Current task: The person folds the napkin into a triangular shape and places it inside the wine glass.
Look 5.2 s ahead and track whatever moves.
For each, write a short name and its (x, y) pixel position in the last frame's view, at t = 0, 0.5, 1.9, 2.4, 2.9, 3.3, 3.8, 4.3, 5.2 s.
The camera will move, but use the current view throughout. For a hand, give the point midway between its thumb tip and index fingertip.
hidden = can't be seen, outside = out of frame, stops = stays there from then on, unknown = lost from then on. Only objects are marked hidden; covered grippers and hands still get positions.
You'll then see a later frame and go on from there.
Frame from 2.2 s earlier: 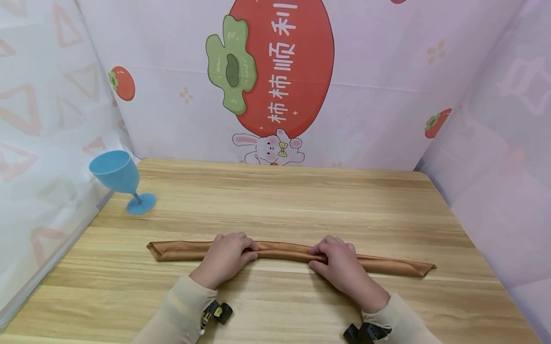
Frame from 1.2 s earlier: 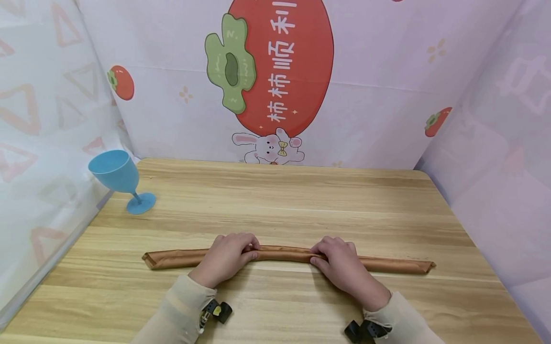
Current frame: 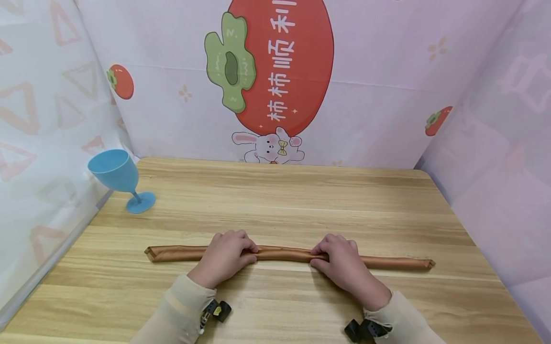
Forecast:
left hand: (257, 260) (256, 257) (254, 259) (253, 257) (253, 257) (253, 256) (253, 254) (254, 253) (273, 259)

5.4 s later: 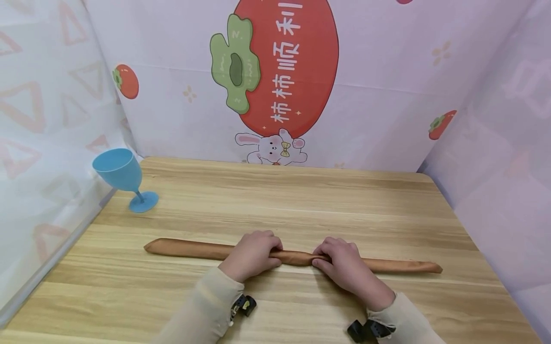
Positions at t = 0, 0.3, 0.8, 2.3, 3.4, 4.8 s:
copper-brown satin napkin: (294, 258) (295, 257) (295, 259) (313, 227) (297, 225) (309, 235)
left hand: (281, 261) (287, 260) (288, 262) (315, 239) (307, 215) (310, 213)
right hand: (313, 262) (313, 263) (313, 261) (330, 223) (292, 229) (297, 233)

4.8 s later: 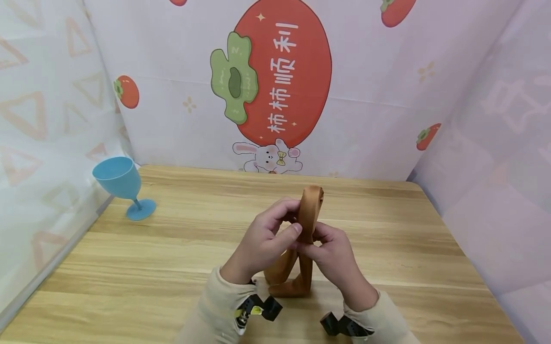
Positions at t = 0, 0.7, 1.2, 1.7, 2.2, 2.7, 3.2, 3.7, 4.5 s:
left hand: (306, 217) (285, 204) (268, 195) (255, 191) (241, 188) (223, 182) (206, 179) (197, 178) (163, 175)

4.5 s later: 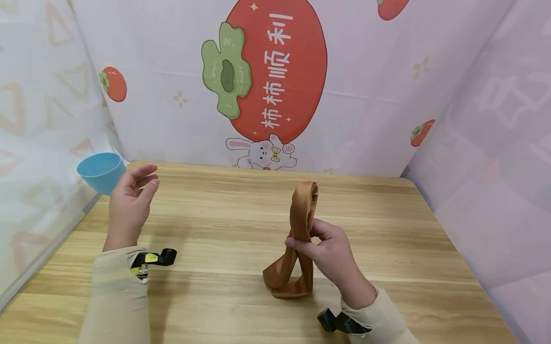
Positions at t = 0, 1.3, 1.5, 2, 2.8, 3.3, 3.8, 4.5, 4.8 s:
blue plastic wine glass: (106, 180) (106, 180) (106, 180) (113, 182) (116, 180) (127, 175) (148, 171) (175, 178) (187, 182)
left hand: (152, 172) (81, 167) (81, 162) (91, 158) (94, 161) (106, 155) (130, 152) (160, 159) (173, 162)

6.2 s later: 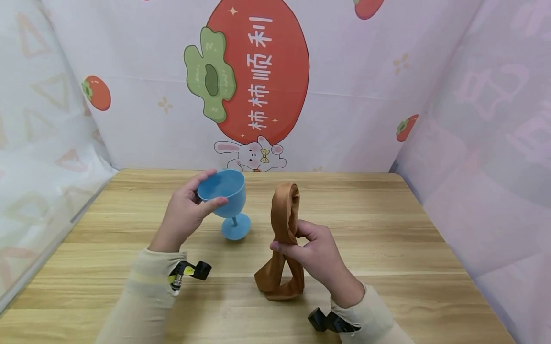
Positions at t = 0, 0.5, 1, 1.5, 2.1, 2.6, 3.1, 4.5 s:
copper-brown satin napkin: (283, 242) (283, 242) (284, 243) (284, 243) (283, 243) (288, 240) (300, 233) (299, 232)
blue plastic wine glass: (226, 200) (246, 210) (254, 216) (264, 221) (265, 222) (268, 222) (273, 220) (273, 220)
left hand: (220, 184) (244, 196) (254, 204) (268, 212) (273, 212) (274, 211) (272, 212) (285, 236)
right hand: (274, 243) (275, 243) (273, 242) (274, 242) (273, 242) (278, 239) (291, 229) (302, 233)

